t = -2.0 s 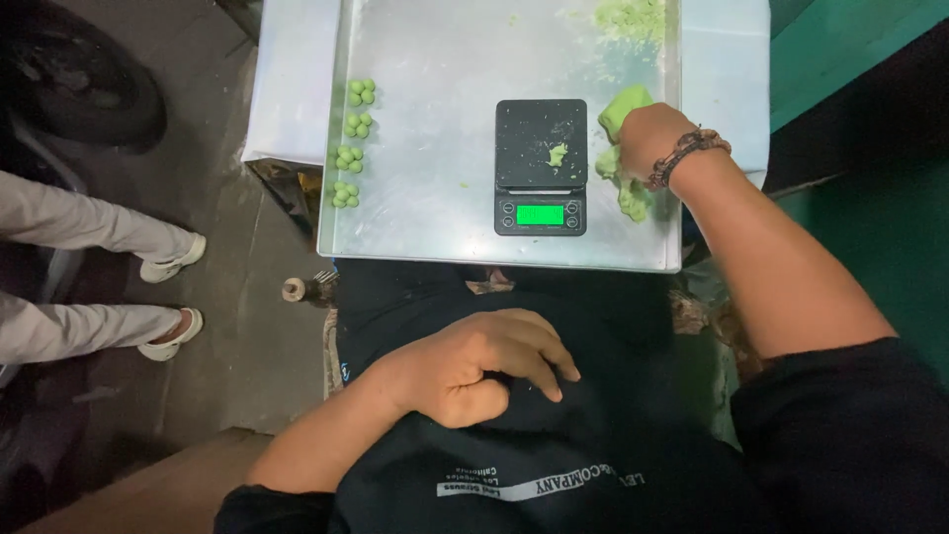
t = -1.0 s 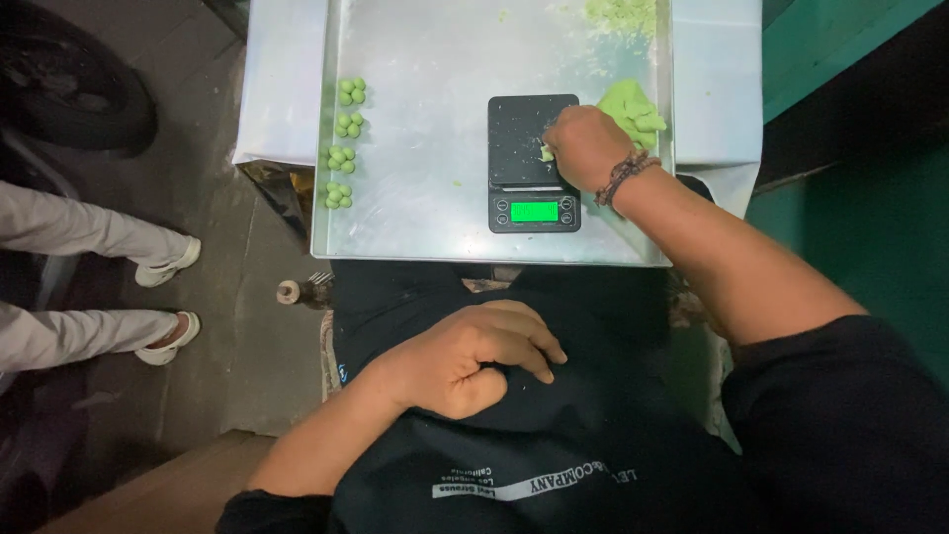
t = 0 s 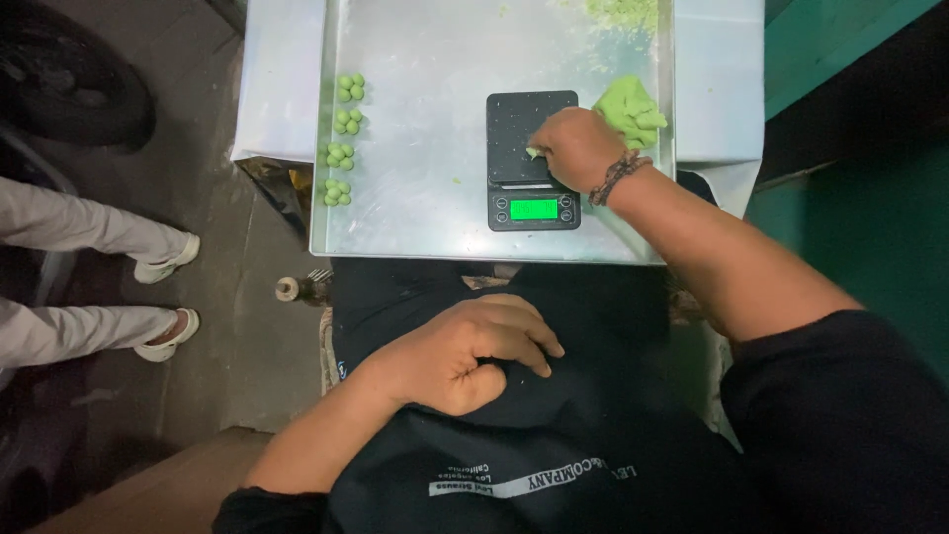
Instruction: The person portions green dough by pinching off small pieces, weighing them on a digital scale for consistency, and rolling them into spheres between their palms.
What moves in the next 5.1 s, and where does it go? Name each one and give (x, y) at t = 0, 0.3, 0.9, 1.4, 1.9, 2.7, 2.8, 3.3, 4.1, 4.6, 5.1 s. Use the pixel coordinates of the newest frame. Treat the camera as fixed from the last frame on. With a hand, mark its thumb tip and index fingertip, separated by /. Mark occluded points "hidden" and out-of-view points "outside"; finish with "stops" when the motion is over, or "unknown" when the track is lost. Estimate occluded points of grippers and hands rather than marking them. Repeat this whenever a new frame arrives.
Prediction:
small piece of green dough: (534, 151) (535, 152) (531, 155) (534, 154) (535, 157) (537, 153) (537, 153) (537, 153) (497, 131) hidden hidden
left hand: (507, 358)/(554, 376) (508, 356)/(555, 373) (507, 357)/(555, 370) (508, 353)/(555, 369) (511, 356)/(554, 369) (510, 352)/(548, 369) (503, 354)/(548, 368) (501, 357)/(550, 366) (457, 259)/(484, 241) (327, 147)/(348, 109) (333, 163)/(354, 134)
right hand: (541, 149)/(538, 149) (544, 143)/(534, 136) (535, 151)/(538, 153) (544, 146)/(548, 151) (547, 153)/(544, 154) (642, 148)/(630, 164) (632, 147)/(621, 158) (558, 142)/(564, 147) (503, 133)/(501, 118) (354, 205)/(339, 197) (369, 218)/(362, 221)

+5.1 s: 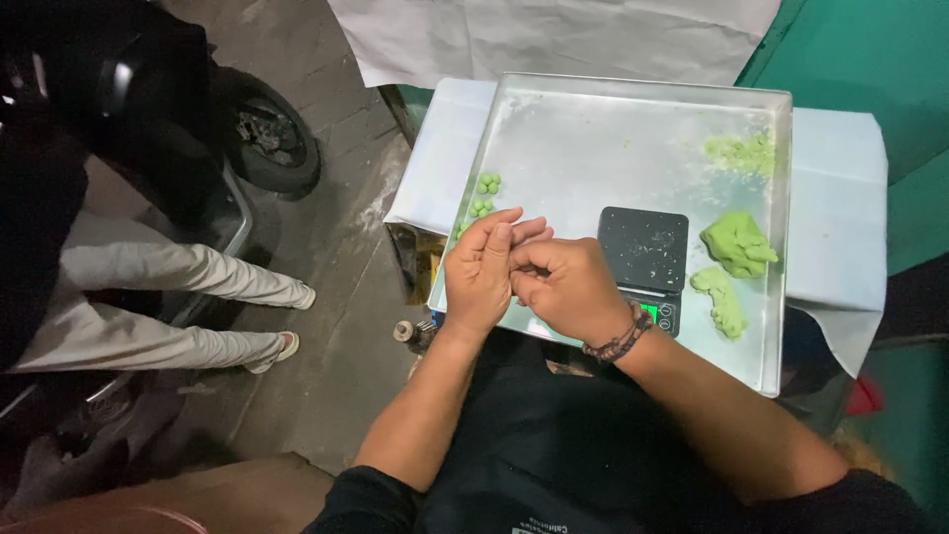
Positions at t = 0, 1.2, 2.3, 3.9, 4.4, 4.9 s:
left hand: (499, 226)/(519, 209) (526, 247)/(540, 236) (631, 317)/(634, 200) (629, 363)/(648, 235) (614, 348)/(636, 228) (589, 305)/(600, 200)
right hand: (512, 272)/(507, 273) (708, 276)/(716, 291) (658, 174)/(576, 148) (649, 202)/(573, 172) unknown

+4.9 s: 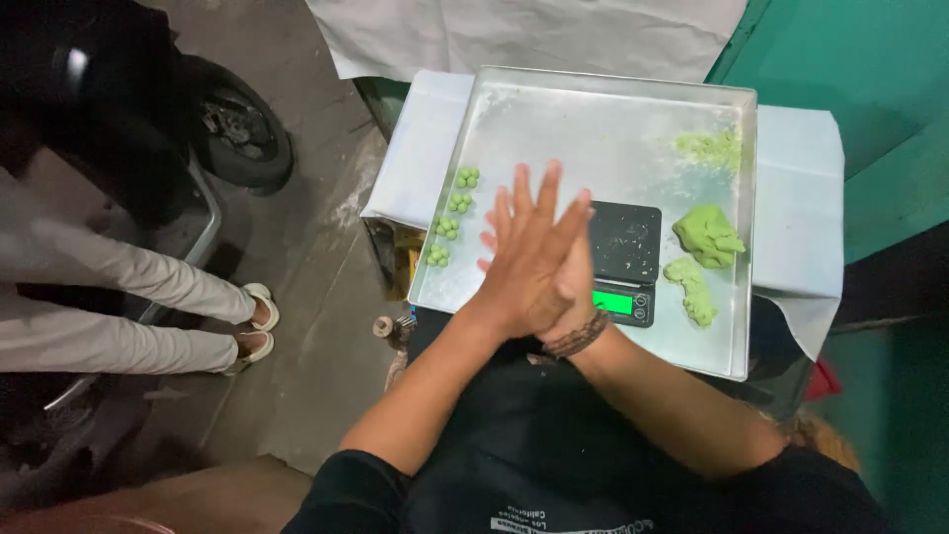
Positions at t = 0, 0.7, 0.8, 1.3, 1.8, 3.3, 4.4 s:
left hand: (579, 299)/(587, 194) (600, 339)/(622, 219) (576, 307)/(589, 199) (590, 324)/(596, 210) (598, 358)/(628, 238) (590, 346)/(614, 229) (575, 316)/(584, 208)

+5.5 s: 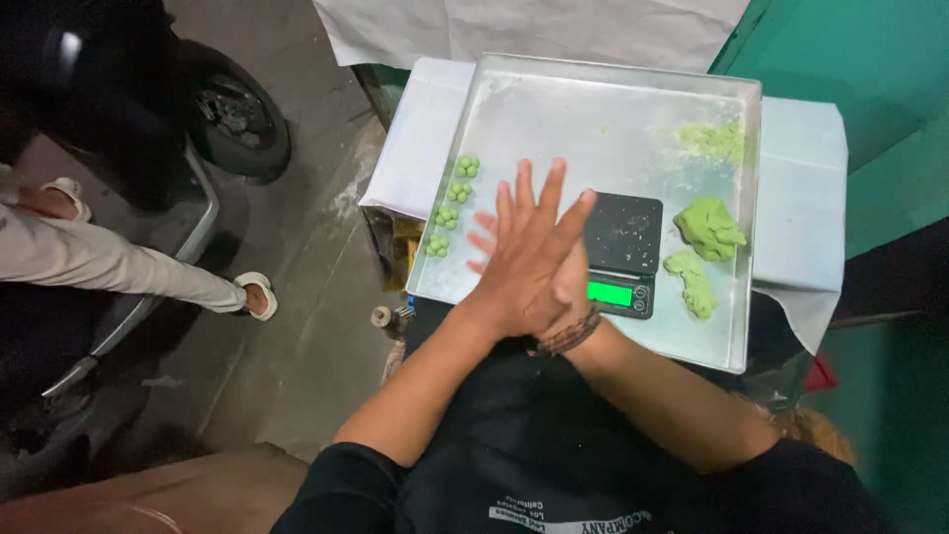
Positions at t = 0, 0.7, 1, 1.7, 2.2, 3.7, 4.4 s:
left hand: (577, 307)/(590, 195) (597, 338)/(622, 217) (601, 356)/(634, 230) (602, 333)/(613, 216) (598, 342)/(630, 222) (593, 342)/(622, 225) (587, 322)/(596, 211)

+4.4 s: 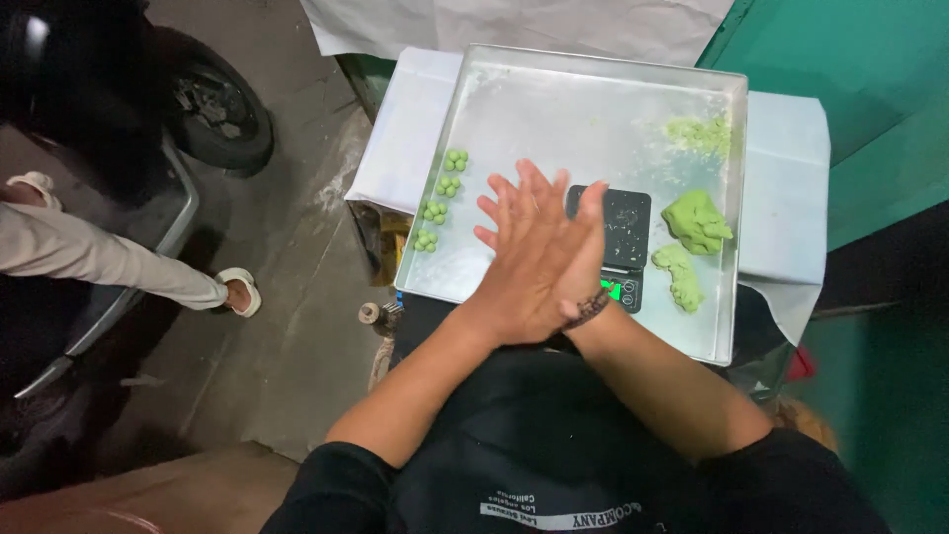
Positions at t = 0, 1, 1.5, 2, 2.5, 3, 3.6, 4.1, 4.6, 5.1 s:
left hand: (585, 319)/(592, 207) (562, 300)/(574, 192) (584, 316)/(592, 200) (588, 330)/(611, 216) (569, 306)/(580, 197) (571, 303)/(577, 197) (577, 317)/(593, 204) (560, 292)/(570, 192) (578, 311)/(582, 203) (584, 321)/(593, 208)

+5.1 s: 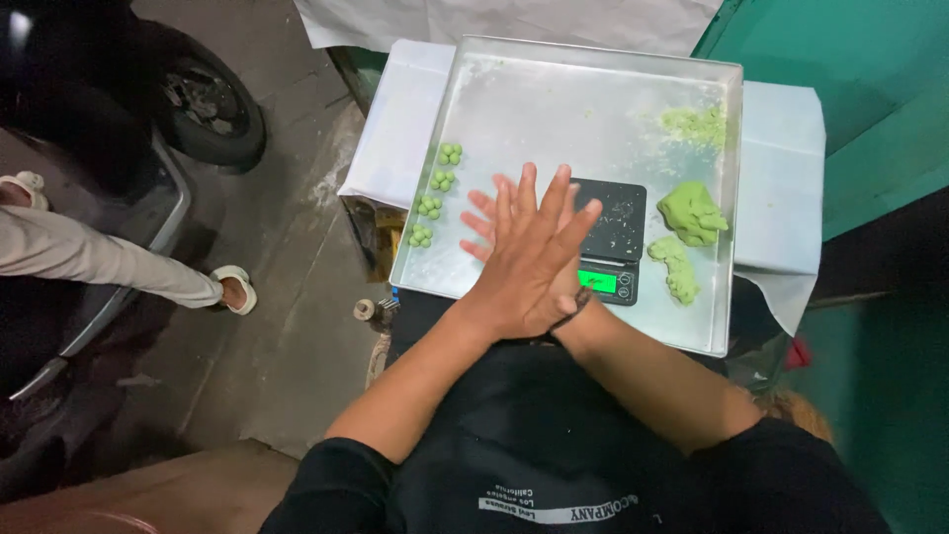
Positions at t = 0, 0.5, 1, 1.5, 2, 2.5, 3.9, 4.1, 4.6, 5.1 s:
small piece of green dough: hidden hidden hidden hidden (515, 231) (505, 210) (535, 245) (541, 242) stops
left hand: (580, 313)/(588, 199) (562, 293)/(570, 189) (558, 290)/(562, 188) (491, 238)/(470, 141) (510, 217)/(506, 202) (504, 218)/(505, 204) (533, 246)/(539, 235) (530, 245)/(539, 234) (531, 242)/(537, 237) (544, 252)/(546, 242)

